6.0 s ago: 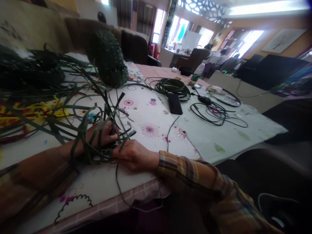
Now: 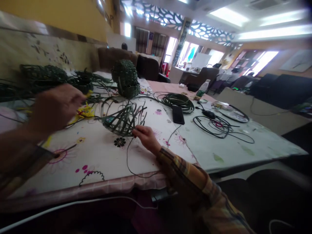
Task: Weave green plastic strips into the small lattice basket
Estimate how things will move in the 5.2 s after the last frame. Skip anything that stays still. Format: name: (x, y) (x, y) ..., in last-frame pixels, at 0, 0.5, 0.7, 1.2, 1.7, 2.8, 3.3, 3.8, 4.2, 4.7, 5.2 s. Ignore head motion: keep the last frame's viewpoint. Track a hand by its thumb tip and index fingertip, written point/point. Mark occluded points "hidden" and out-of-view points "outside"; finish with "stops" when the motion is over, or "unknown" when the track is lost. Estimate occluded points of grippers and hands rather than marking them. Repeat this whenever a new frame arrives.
small green lattice basket with loose strips: (122, 121) (132, 111) (127, 104) (120, 107) (124, 107) (120, 116) (122, 118) (121, 118) (130, 107) (129, 106) (124, 110)
left hand: (87, 104)/(88, 106) (108, 114)/(109, 100) (118, 112)/(114, 94) (116, 114)/(107, 99) (116, 117)/(109, 100) (103, 109)/(105, 104) (118, 118)/(119, 117) (116, 116)/(117, 114) (104, 109)/(102, 100) (121, 120)/(115, 109) (115, 116)/(112, 113)
right hand: (132, 131)/(139, 137) (147, 106)/(152, 116) (144, 98)/(148, 108) (135, 105)/(133, 111) (136, 108)/(136, 115) (132, 116)/(135, 122) (128, 118)/(134, 124) (127, 119)/(132, 123) (146, 104)/(147, 111) (147, 101)/(148, 110) (143, 103)/(144, 112)

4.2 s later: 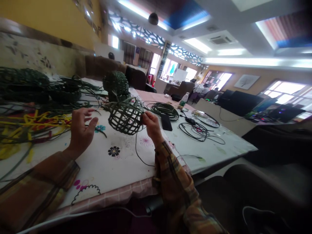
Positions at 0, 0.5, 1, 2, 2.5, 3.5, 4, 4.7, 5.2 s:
small green lattice basket with loose strips: (126, 116) (124, 115) (120, 119) (123, 116) (118, 116) (119, 125) (119, 127) (120, 129) (119, 129)
left hand: (99, 119)/(98, 110) (116, 129)/(110, 119) (112, 125)/(107, 123) (116, 127)/(111, 128) (115, 128)/(116, 130) (116, 129)/(116, 125) (117, 127)/(115, 130) (117, 126)/(113, 133) (115, 127)/(112, 132)
right hand: (141, 113)/(141, 120) (141, 111)/(142, 119) (137, 112)/(138, 120) (141, 113)/(140, 121) (125, 125)/(130, 131) (118, 131)/(120, 132) (117, 131)/(119, 132) (124, 126)/(123, 129) (116, 132)/(118, 137)

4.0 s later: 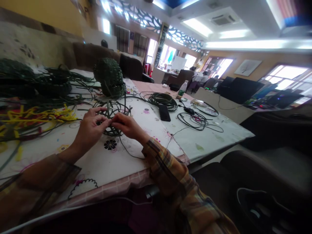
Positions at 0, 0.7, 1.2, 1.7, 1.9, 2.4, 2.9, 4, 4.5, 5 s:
left hand: (111, 119)/(110, 123) (110, 119)/(107, 126) (108, 120)/(105, 125) (106, 120)/(103, 126) (108, 121)/(105, 126) (115, 125)/(113, 125) (108, 122)/(105, 123) (108, 123)/(105, 124) (106, 121)/(103, 123) (108, 123)/(105, 126)
right hand: (111, 124)/(114, 124) (117, 118)/(118, 121) (109, 125)/(113, 130) (105, 127)/(113, 134) (110, 122)/(113, 129) (115, 113)/(119, 126) (114, 111)/(116, 123) (109, 118)/(115, 124) (113, 123)/(114, 121) (117, 119)/(113, 113)

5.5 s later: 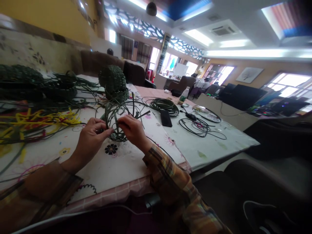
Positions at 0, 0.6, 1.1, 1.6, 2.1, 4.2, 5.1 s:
small green lattice basket with loose strips: (117, 122) (119, 122) (117, 121) (117, 122) (112, 119) (106, 121) (107, 121)
left hand: (112, 129)/(109, 132) (114, 129)/(114, 129) (111, 127)/(108, 132) (113, 129)/(110, 134) (107, 124)/(105, 128) (89, 115)/(87, 121) (99, 118)/(95, 125)
right hand: (118, 123)/(117, 125) (119, 123)/(120, 124) (113, 125)/(113, 129) (115, 125)/(116, 130) (107, 132)/(111, 135) (114, 134)/(115, 140) (112, 132)/(108, 137)

